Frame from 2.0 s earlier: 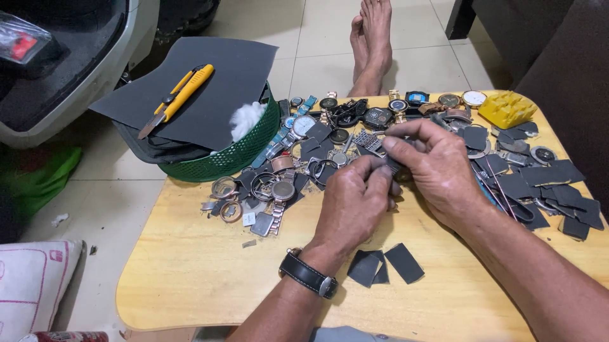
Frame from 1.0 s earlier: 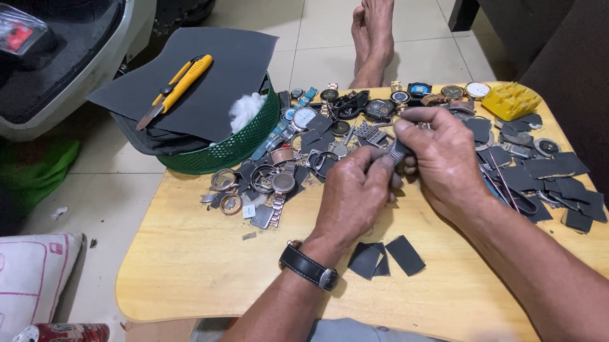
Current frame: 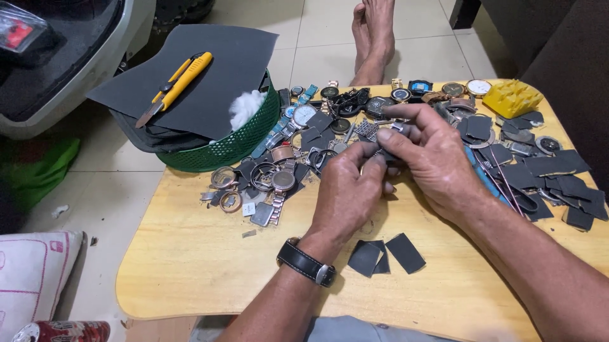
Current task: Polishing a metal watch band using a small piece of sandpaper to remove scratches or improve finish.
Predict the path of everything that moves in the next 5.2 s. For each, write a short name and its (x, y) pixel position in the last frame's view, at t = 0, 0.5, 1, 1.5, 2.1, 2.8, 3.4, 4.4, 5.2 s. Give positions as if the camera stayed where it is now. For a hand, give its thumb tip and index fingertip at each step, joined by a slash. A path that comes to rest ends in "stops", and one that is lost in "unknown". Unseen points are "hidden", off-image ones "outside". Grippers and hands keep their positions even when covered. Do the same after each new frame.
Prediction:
left hand: (377, 162)/(388, 154) (381, 166)/(394, 154) (386, 170)/(394, 154) (395, 167)/(401, 160) (388, 167)/(397, 163) (385, 165)/(394, 162) (378, 162)/(394, 163) (387, 170)/(400, 156) (377, 159)/(391, 158)
right hand: (378, 130)/(386, 110) (371, 136)/(386, 111) (380, 132)/(389, 120) (396, 124)/(398, 119) (393, 128)/(400, 116) (396, 126)/(402, 116) (376, 137)/(390, 112) (398, 126)/(405, 111) (379, 132)/(394, 112)

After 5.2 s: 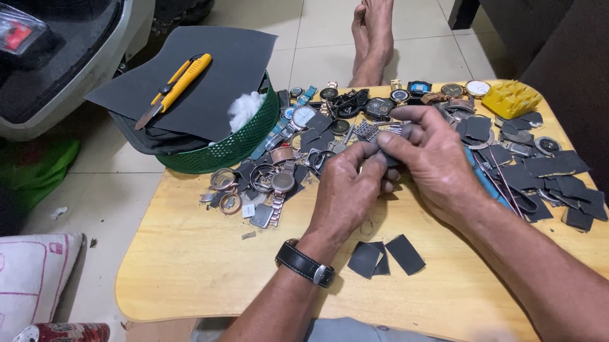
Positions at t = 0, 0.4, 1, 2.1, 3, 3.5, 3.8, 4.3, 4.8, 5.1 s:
left hand: (376, 160)/(390, 158) (372, 155)/(385, 151) (381, 166)/(395, 156) (385, 170)/(396, 156) (386, 164)/(392, 153) (383, 167)/(393, 152) (378, 162)/(389, 154) (375, 164)/(392, 160) (390, 177)/(399, 157) (383, 171)/(393, 158)
right hand: (378, 132)/(393, 112) (372, 136)/(391, 108) (392, 128)/(406, 112) (385, 132)/(393, 119) (392, 125)/(404, 114) (391, 128)/(407, 113) (377, 129)/(390, 110) (378, 136)/(394, 113) (393, 123)/(399, 116) (388, 125)/(398, 118)

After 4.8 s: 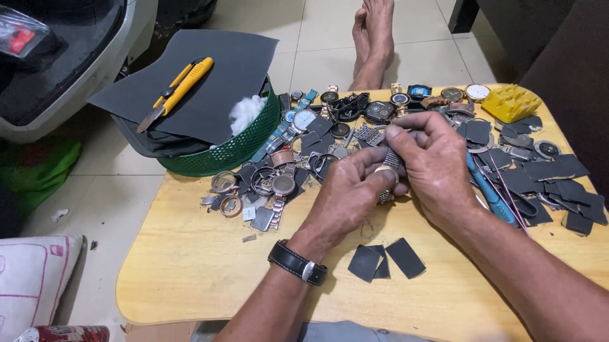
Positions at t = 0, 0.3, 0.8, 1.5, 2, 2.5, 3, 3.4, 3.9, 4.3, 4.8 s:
silver metal-band watch: (391, 161) (388, 161) (390, 160) (384, 164) (384, 166) (378, 165) (388, 160) (390, 161) (376, 156) (377, 157) (380, 164)
small dark sandpaper piece: (395, 150) (392, 150) (398, 147) (392, 152) (402, 151) (390, 161) (400, 145) (397, 147) (390, 158) (395, 166) (389, 156)
left hand: (390, 180)/(399, 159) (383, 174)/(393, 160) (387, 169)/(398, 159) (401, 171)/(398, 168) (388, 176)/(399, 165) (383, 174)/(398, 166) (385, 174)/(398, 166) (383, 173)/(396, 165) (376, 166)/(389, 162) (375, 166)/(389, 162) (396, 170)/(396, 163)
right hand: (392, 126)/(399, 119) (388, 128)/(398, 120) (390, 127)/(399, 123) (387, 126)/(402, 121) (395, 137)/(406, 120) (378, 141)/(395, 117) (399, 128)/(408, 117) (396, 131)/(402, 117) (382, 134)/(385, 128) (380, 137)/(384, 126) (380, 133)/(390, 125)

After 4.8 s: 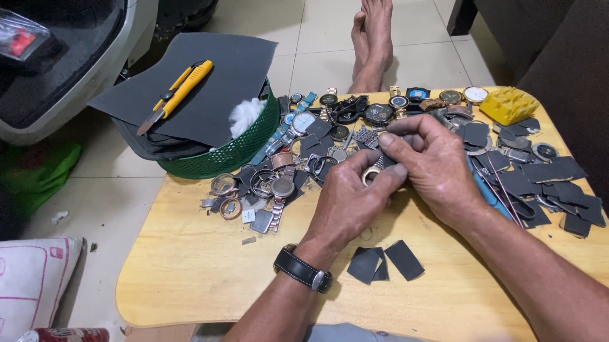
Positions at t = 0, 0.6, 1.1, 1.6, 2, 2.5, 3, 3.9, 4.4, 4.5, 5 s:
silver metal-band watch: (380, 165) (381, 161) (382, 160) (384, 161) (393, 160) (383, 159) (386, 161) (387, 161) (380, 161) (387, 165) (378, 161)
small dark sandpaper piece: (389, 158) (393, 142) (395, 143) (399, 139) (409, 134) (400, 141) (406, 141) (400, 155) (391, 162) (398, 153) (389, 164)
left hand: (396, 171)/(396, 165) (376, 168)/(381, 145) (373, 165)/(379, 156) (376, 164)/(382, 157) (387, 164)/(392, 160) (372, 161)/(381, 155) (376, 168)/(384, 159) (389, 170)/(390, 167) (379, 170)/(386, 162) (385, 176)/(391, 167) (376, 169)/(384, 163)
right hand: (380, 135)/(390, 127) (381, 140)/(390, 121) (383, 136)/(389, 122) (385, 133)/(397, 125) (396, 126)/(411, 115) (384, 135)/(395, 123) (388, 137)/(398, 122) (395, 130)/(406, 109) (385, 139)/(396, 117) (395, 132)/(406, 117) (374, 144)/(386, 119)

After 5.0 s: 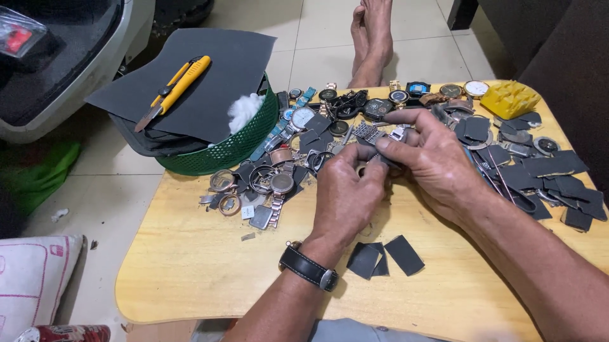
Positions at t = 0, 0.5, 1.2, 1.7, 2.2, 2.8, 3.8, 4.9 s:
silver metal-band watch: (377, 157) (388, 158) (387, 159) (379, 157) (387, 162) (382, 160) (383, 162) (391, 159)
small dark sandpaper piece: (388, 160) (395, 148) (395, 152) (389, 158) (391, 148) (386, 155) (389, 160) (399, 147)
left hand: (375, 165)/(383, 159) (381, 168)/(389, 163) (381, 166)/(386, 163) (374, 162)/(383, 158) (377, 164)/(391, 160) (371, 163)/(380, 150) (372, 167)/(386, 162) (390, 170)/(391, 167)
right hand: (372, 139)/(385, 114) (392, 126)/(400, 114) (390, 127)/(402, 115) (384, 133)/(399, 113) (392, 126)/(406, 110) (380, 134)/(389, 121) (375, 137)/(394, 117) (395, 122)/(402, 114)

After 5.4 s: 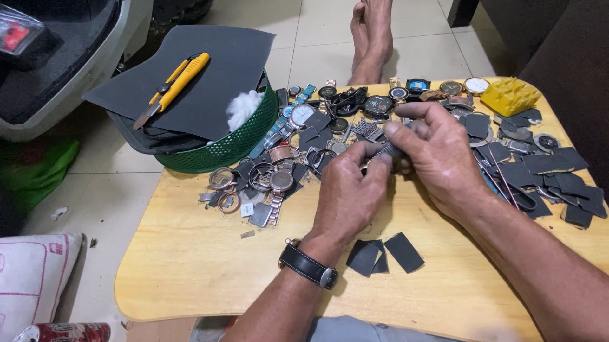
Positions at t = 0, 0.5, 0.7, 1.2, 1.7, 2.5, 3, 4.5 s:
silver metal-band watch: (382, 154) (383, 152) (384, 150) (393, 159) (383, 151) (394, 155) (392, 155) (384, 157)
left hand: (379, 163)/(389, 157) (381, 160)/(393, 159) (378, 158)/(392, 159) (385, 165)/(397, 163) (374, 155)/(389, 162) (390, 164)/(401, 161) (380, 162)/(395, 158) (380, 161)/(394, 150)
right hand: (391, 122)/(399, 110) (379, 129)/(385, 119) (381, 130)/(385, 117) (393, 124)/(401, 115) (375, 131)/(389, 108) (392, 125)/(405, 109) (390, 128)/(404, 107) (375, 132)/(384, 121)

